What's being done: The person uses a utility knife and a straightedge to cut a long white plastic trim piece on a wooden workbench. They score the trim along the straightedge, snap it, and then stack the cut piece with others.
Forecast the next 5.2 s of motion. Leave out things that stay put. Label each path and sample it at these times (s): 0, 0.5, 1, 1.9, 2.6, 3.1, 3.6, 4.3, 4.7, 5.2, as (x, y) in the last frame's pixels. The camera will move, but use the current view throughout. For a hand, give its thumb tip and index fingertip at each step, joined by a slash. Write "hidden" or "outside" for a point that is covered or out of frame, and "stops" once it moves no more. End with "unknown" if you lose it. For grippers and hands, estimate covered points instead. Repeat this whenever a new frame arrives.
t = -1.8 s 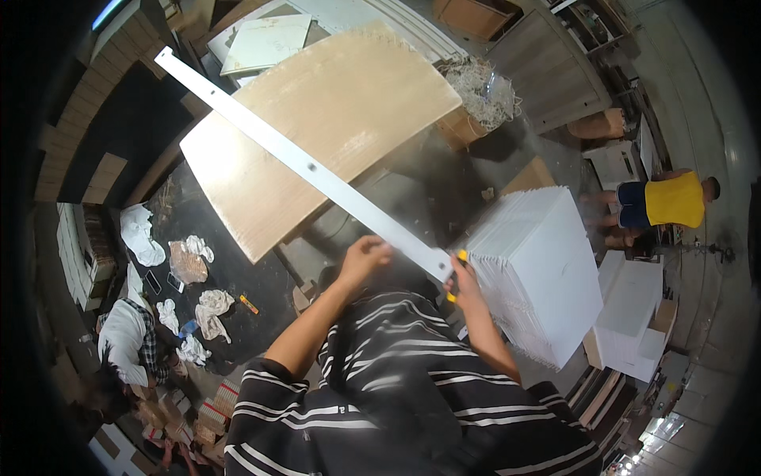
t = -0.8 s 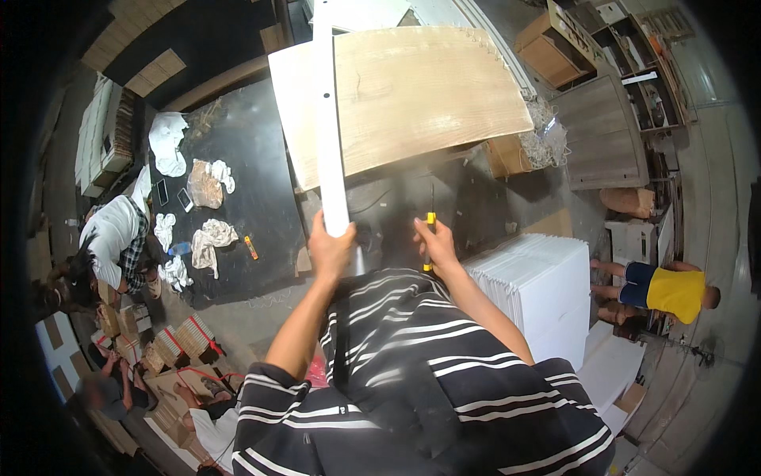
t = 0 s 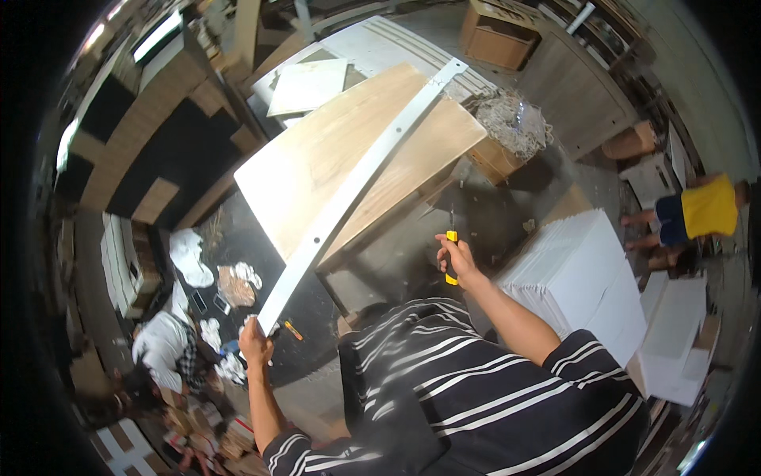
long white trim strip with holes: (354, 181) (358, 192) (356, 196) (368, 213) (371, 215) (370, 214) (369, 212) (373, 211) (375, 211) (395, 192)
yellow and black utility knife: (452, 253) (473, 253) (497, 210) (520, 148) (504, 162) (480, 181) (513, 147) (490, 159) (479, 171) (511, 157)
left hand: (263, 334)/(258, 324) (250, 309)/(235, 269) (388, 192)/(378, 160) (388, 217)/(383, 190) (386, 216)/(386, 186) (393, 218)/(385, 188) (395, 218)/(382, 188) unknown
right hand: (442, 239)/(436, 239) (466, 235)/(463, 243) (500, 193)/(495, 192) (516, 130)/(517, 121) (497, 143)/(498, 126) (466, 170)/(461, 149) (515, 130)/(518, 122) (486, 146)/(487, 127) (476, 159)/(478, 140) (508, 142)/(508, 132)

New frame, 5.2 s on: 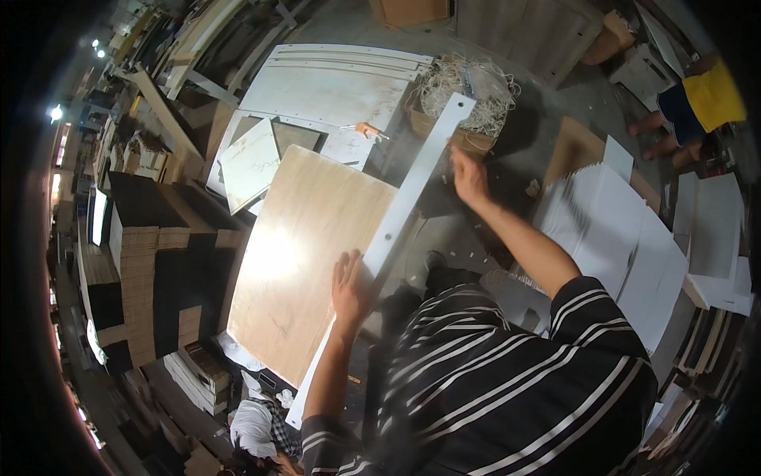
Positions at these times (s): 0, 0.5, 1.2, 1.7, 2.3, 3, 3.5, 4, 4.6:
long white trim strip with holes: (351, 297) (355, 294) (387, 235) (394, 235) (424, 161) (432, 143) (450, 86) (442, 84) (437, 82)
yellow and black utility knife: (466, 177) (456, 178) (472, 161) (483, 124) (416, 271) (450, 177) (463, 167) (442, 175) (427, 269)
left hand: (378, 277)/(360, 257) (357, 324)/(338, 304) (350, 335)/(328, 317) (344, 345)/(329, 325) (378, 279)/(358, 262) (349, 334)/(329, 317) (381, 272)/(360, 254) (373, 275)/(366, 254) (374, 278)/(367, 257)
right hand: (455, 159)/(451, 145) (445, 162)/(435, 141) (464, 134)/(466, 120) (479, 107)/(477, 88) (399, 271)/(376, 263) (439, 160)/(429, 141) (452, 149)/(447, 134) (431, 159)/(422, 141) (407, 266)/(384, 252)

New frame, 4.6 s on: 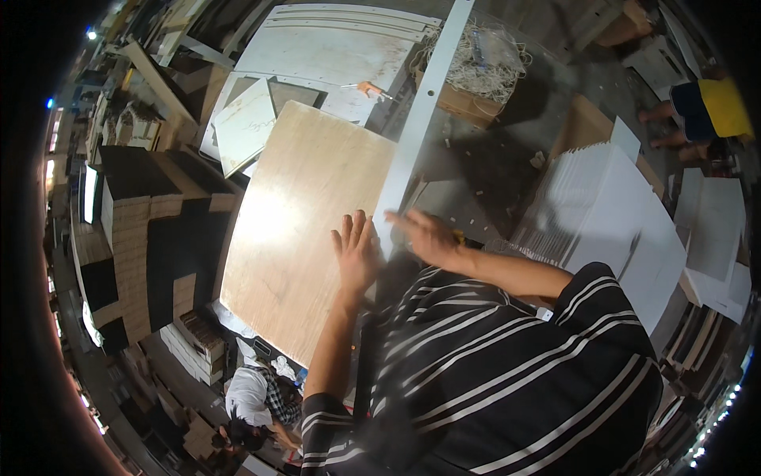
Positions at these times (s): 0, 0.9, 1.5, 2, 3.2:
long white trim strip with holes: (449, 40) (459, 45) (460, 45) (461, 46) (456, 70)
yellow and black utility knife: (430, 234) (468, 89) (431, 197) (413, 241) (450, 210)
right hand: (410, 230)/(386, 215) (463, 77)/(458, 57) (420, 183)/(410, 163) (402, 238)/(383, 222) (443, 177)/(432, 169)

